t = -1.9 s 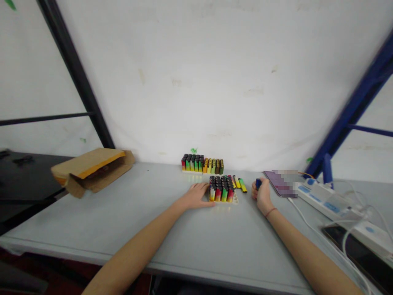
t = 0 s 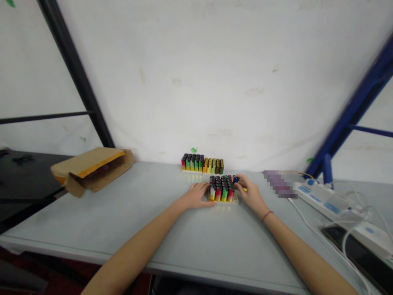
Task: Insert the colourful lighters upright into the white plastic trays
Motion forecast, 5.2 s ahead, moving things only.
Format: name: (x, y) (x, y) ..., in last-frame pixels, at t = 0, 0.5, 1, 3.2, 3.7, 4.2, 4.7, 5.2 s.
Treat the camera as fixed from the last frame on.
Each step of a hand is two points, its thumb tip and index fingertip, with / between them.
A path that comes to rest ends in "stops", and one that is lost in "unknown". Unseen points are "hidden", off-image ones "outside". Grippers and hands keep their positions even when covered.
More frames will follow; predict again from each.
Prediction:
green and yellow lighter: (243, 185) (243, 185) (248, 185) (250, 186) (249, 186) (249, 185) (238, 185) (235, 185)
right hand: (235, 185)/(234, 178) (245, 183)/(241, 179) (251, 189)/(249, 187) (250, 180)/(247, 189) unknown

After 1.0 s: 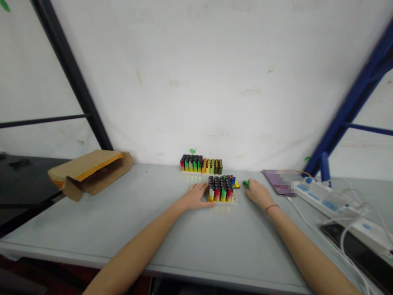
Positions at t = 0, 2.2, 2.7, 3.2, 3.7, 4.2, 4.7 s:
green and yellow lighter: (247, 184) (248, 185) (248, 185) (248, 185) (237, 185) stops
right hand: (250, 188)/(248, 187) (249, 179)/(246, 189) unknown

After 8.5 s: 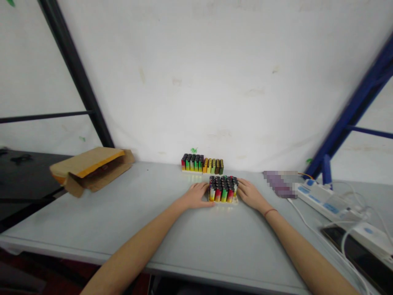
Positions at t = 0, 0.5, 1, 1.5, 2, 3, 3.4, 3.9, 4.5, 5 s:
red and yellow lighter: hidden (244, 184) (246, 179) (252, 185) (254, 186) (255, 186) (243, 183) (236, 193) (221, 186) (221, 186)
white plastic tray of colourful lighters: (223, 193) (223, 193) (223, 193) (223, 193) (223, 193) (223, 193) (223, 193) (223, 193) (207, 188) (211, 185)
left hand: (215, 205)/(212, 184) (215, 205)/(212, 185) (215, 205)/(212, 184) (215, 205)/(213, 184) (215, 205)/(213, 184) (215, 205)/(212, 185) (215, 205)/(212, 184) (215, 205)/(213, 184) (197, 201)/(195, 181) (203, 196)/(199, 181)
right hand: (238, 187)/(231, 183) (248, 186)/(247, 185) (243, 179)/(242, 181) (252, 179)/(249, 186) (253, 179)/(252, 184) (254, 180)/(255, 186) (245, 176)/(244, 179) (238, 186)/(239, 187) (228, 190)/(228, 189) (236, 188)/(234, 187)

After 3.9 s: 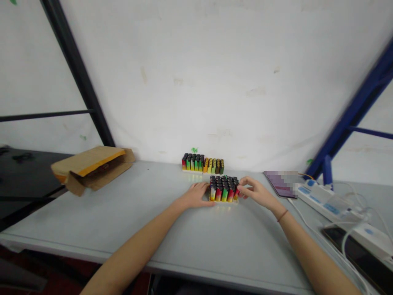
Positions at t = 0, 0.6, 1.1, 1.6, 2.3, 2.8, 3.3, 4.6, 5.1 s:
red and yellow lighter: (237, 193) (221, 186) (221, 186) (221, 186) (221, 186) (221, 186) (221, 186) hidden hidden
green and yellow lighter: hidden (230, 182) (236, 185) (240, 186) (247, 187) (245, 187) (241, 187) (219, 187) (175, 176)
white plastic tray of colourful lighters: (223, 193) (207, 188) (211, 185) (211, 185) (211, 185) (211, 185) (211, 185) (207, 186) (163, 177)
left hand: (215, 205)/(213, 184) (197, 200)/(195, 181) (203, 196)/(199, 181) (203, 196)/(200, 181) (203, 195)/(200, 181) (203, 196)/(200, 181) (204, 196)/(200, 181) (198, 198)/(195, 181) (158, 186)/(155, 181)
right hand: (238, 186)/(239, 187) (228, 190)/(228, 189) (237, 188)/(234, 187) unknown

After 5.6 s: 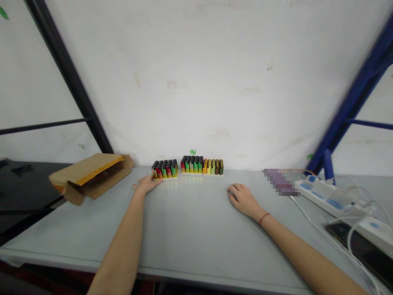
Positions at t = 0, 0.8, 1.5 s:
white plastic tray of colourful lighters: (165, 171) (174, 165) (172, 165)
left hand: (163, 178)/(157, 178) (168, 169)/(165, 159) (215, 193)/(217, 187)

